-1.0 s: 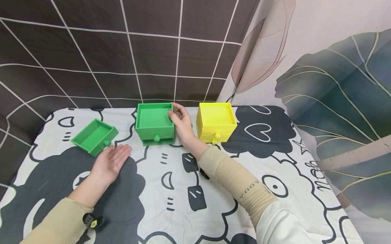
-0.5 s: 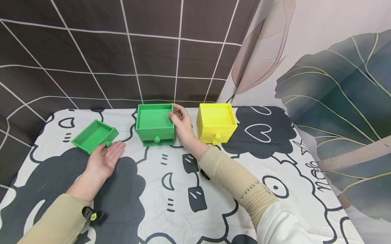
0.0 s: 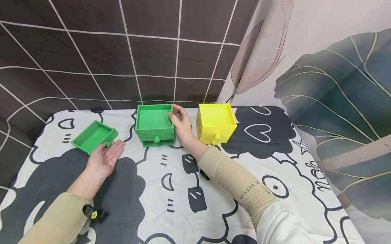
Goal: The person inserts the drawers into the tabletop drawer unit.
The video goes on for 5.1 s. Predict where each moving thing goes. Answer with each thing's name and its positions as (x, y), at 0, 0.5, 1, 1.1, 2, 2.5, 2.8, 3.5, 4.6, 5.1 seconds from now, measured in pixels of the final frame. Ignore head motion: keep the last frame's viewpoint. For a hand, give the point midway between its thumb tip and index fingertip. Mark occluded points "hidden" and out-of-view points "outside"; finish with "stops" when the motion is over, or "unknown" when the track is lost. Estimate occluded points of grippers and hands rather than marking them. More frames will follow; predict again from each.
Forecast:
small green drawer with knob: (95, 138) (94, 139) (93, 141) (94, 143) (115, 160) (131, 164) (141, 163) (156, 157) (157, 150) (157, 146)
left hand: (111, 140) (109, 141) (106, 146) (107, 148) (126, 171) (140, 176) (149, 177) (163, 171) (163, 161) (163, 152)

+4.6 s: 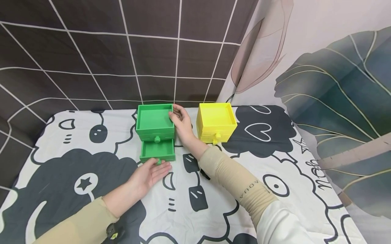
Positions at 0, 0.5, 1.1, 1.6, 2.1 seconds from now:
left hand: (164, 161) (164, 152) (163, 144) (155, 147) (144, 144)

